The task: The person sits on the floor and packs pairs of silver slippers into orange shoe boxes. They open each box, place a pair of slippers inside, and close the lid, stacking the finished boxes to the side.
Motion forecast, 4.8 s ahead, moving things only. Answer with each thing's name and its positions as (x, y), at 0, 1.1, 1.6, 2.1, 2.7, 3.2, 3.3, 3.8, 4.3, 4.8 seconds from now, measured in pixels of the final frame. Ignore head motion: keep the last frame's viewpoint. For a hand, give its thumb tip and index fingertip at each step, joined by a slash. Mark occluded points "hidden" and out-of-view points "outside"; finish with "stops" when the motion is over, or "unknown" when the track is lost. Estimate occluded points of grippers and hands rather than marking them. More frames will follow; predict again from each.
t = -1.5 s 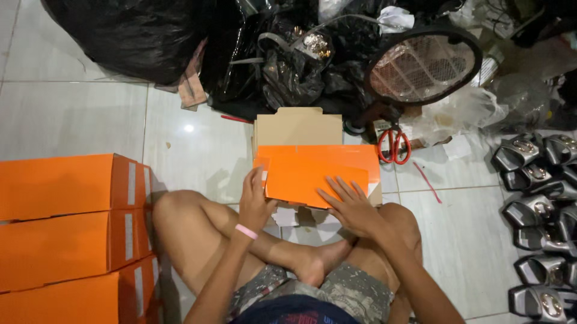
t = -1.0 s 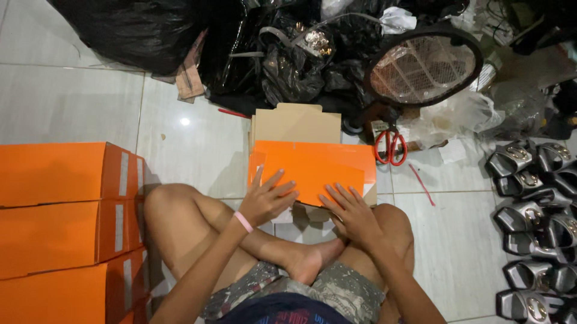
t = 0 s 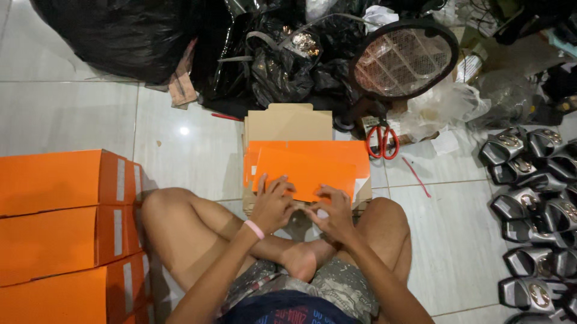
orange shoe box: (306, 176) (308, 171) (290, 177) (104, 302) outside outside outside outside outside hidden
orange shoe box: hidden hidden hidden (277, 172) (277, 172) (277, 172) (277, 172) (277, 172) (277, 172) (312, 164)
left hand: (293, 208)/(289, 205) (298, 200)/(298, 195) (264, 251)/(261, 243) (155, 316)/outside outside outside outside outside (242, 214)/(258, 196) (286, 189)/(299, 188)
right hand: (309, 211)/(314, 207) (313, 199)/(314, 192) (285, 199)/(286, 147) outside/(87, 320) (228, 218)/(224, 215) (250, 224)/(245, 218) (247, 228)/(242, 220) (248, 235)/(244, 227) (277, 255)/(272, 240) (297, 249)/(295, 228)

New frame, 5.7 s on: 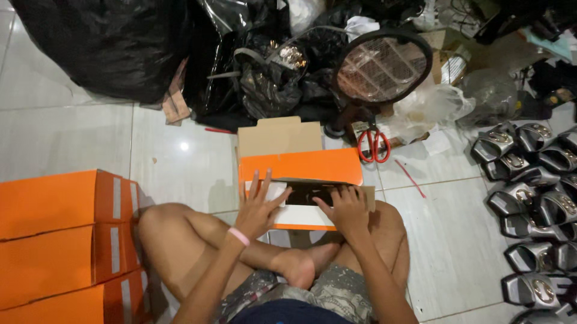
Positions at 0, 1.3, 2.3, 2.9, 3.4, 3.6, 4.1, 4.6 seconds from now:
orange shoe box: (305, 203) (311, 204) (303, 198) (301, 179) (315, 175) stops
silver slipper with gold buckle: hidden hidden (534, 294) (534, 294) (534, 294) (534, 294) (534, 294) (502, 296)
left hand: (275, 211)/(285, 189) (292, 198)/(281, 189) (244, 164)/(262, 167) (277, 160)/(267, 151) (451, 265)/(448, 254) (445, 270)/(444, 257) (428, 271)/(429, 259) (430, 272)/(427, 260)
right hand: (317, 198)/(331, 187) (332, 200)/(349, 181) (347, 213)/(362, 202) (352, 217)/(368, 194) (405, 252)/(421, 241) (407, 261)/(423, 248) (540, 305)/outside (495, 293)/(525, 305)

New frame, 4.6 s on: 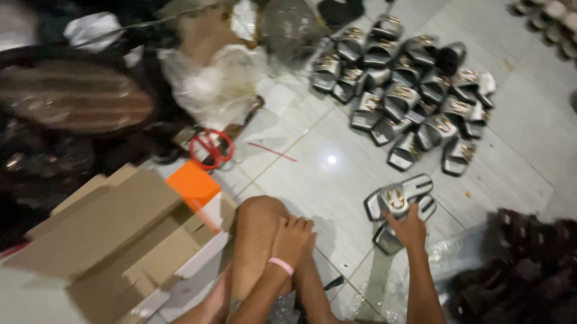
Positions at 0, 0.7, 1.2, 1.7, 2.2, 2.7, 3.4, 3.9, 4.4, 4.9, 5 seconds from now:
silver slipper with gold buckle: (397, 197) (221, 216) (140, 271) (153, 257) (132, 298) (162, 256) (159, 255) (135, 301) outside (142, 261) (146, 256)
silver slipper with gold buckle: (401, 229) (260, 242) (236, 262) (279, 261) (271, 256) (273, 261) (270, 264) (283, 262) (278, 265) (284, 258) (286, 258)
left hand: (316, 235)/(310, 225) (161, 292)/(143, 271) outside (111, 288)/(107, 274) outside (118, 277)/(114, 261) (158, 271)/(131, 239) outside outside (148, 264)/(113, 245) (150, 259)/(122, 238)
right hand: (381, 209)/(407, 202) (209, 264)/(219, 238) (193, 305)/(201, 288) (261, 271)/(265, 260) (259, 270)/(263, 263) (262, 273)/(266, 266) (260, 276)/(264, 270) (268, 266)/(271, 259) (259, 271)/(263, 264) (274, 269)/(277, 263) (279, 269)/(281, 264)

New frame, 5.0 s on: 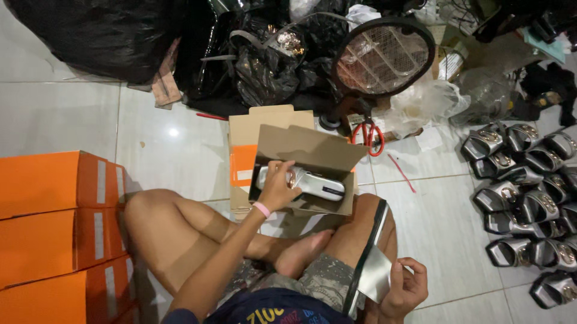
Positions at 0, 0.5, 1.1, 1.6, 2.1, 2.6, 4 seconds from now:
silver slipper with gold buckle: (300, 184) (285, 189) (285, 189) (285, 189) (285, 189) (285, 189) hidden
silver slipper with gold buckle: (370, 263) (359, 258) (305, 188) (308, 183) (311, 178) (311, 179) (300, 175)
left hand: (299, 188)/(292, 160) (301, 233)/(331, 209) (274, 187)/(287, 178) (274, 194)/(285, 165) (275, 189)/(279, 171) (271, 190)/(274, 172) (270, 195)/(259, 163)
right hand: (397, 265)/(400, 263) (370, 233)/(372, 223) (338, 193)/(342, 182) (332, 191)/(340, 176) (338, 189)/(343, 178) (343, 203)/(345, 181) (313, 191)/(323, 164)

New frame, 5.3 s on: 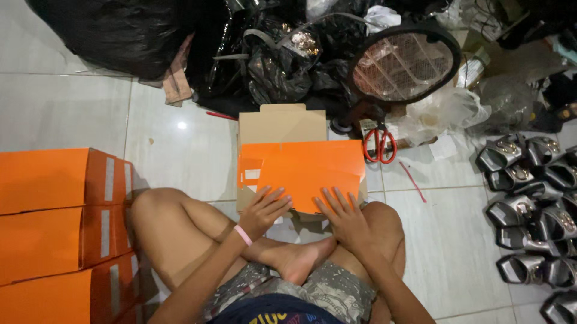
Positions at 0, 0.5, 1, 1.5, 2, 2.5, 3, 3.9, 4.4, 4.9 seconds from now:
orange shoe box: (312, 176) (310, 178) (311, 177) (310, 176) (293, 170) (263, 180) (110, 145) outside (31, 172) (31, 172)
orange shoe box: (251, 163) (251, 163) (251, 163) (251, 163) (251, 163) (251, 163) (251, 163) (251, 163) (299, 164) (294, 179)
left hand: (279, 211)/(290, 201) (295, 219)/(298, 214) (297, 210)/(297, 203) (299, 210)/(299, 203) (269, 207)/(253, 199) (227, 180)/(227, 176) (68, 162)/(48, 164) (92, 169)/(67, 147) (274, 189)/(287, 186) (275, 265)/(286, 234)
right hand: (329, 221)/(317, 198) (312, 225)/(313, 220) (313, 214)/(321, 209) (314, 211)/(316, 202) (290, 205)/(292, 159) (249, 203)/(250, 154) (236, 202)/(237, 166) (276, 226)/(274, 210) (283, 248)/(281, 231) (310, 231)/(302, 223)

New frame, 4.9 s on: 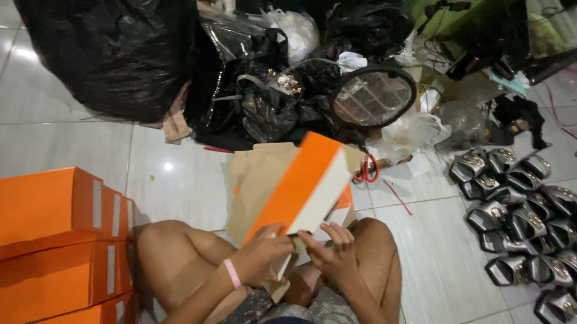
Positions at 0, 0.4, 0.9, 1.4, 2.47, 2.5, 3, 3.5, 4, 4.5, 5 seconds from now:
orange shoe box: (293, 198) (300, 201) (306, 229) (302, 229) (299, 218) (299, 219) (304, 220) (307, 221) (296, 204) (296, 202) (342, 194)
left hand: (283, 282)/(291, 250) (292, 285)/(299, 262) (299, 286)/(316, 267) (262, 227)/(247, 211) (266, 224)/(280, 220) (267, 224)/(280, 220) (283, 217)/(276, 200) (288, 212)/(279, 203) (258, 170)/(262, 171) (266, 165)/(255, 177) (388, 242)/(382, 231)
right hand: (312, 246)/(305, 237) (325, 255)/(318, 247) (334, 264)/(335, 256) (335, 254)/(336, 242) (329, 230)/(328, 218) (326, 233)/(325, 220) (343, 218)/(336, 206) (327, 216)/(339, 196) (333, 234)/(332, 213) (331, 238)/(327, 233) (423, 245)/(438, 240)

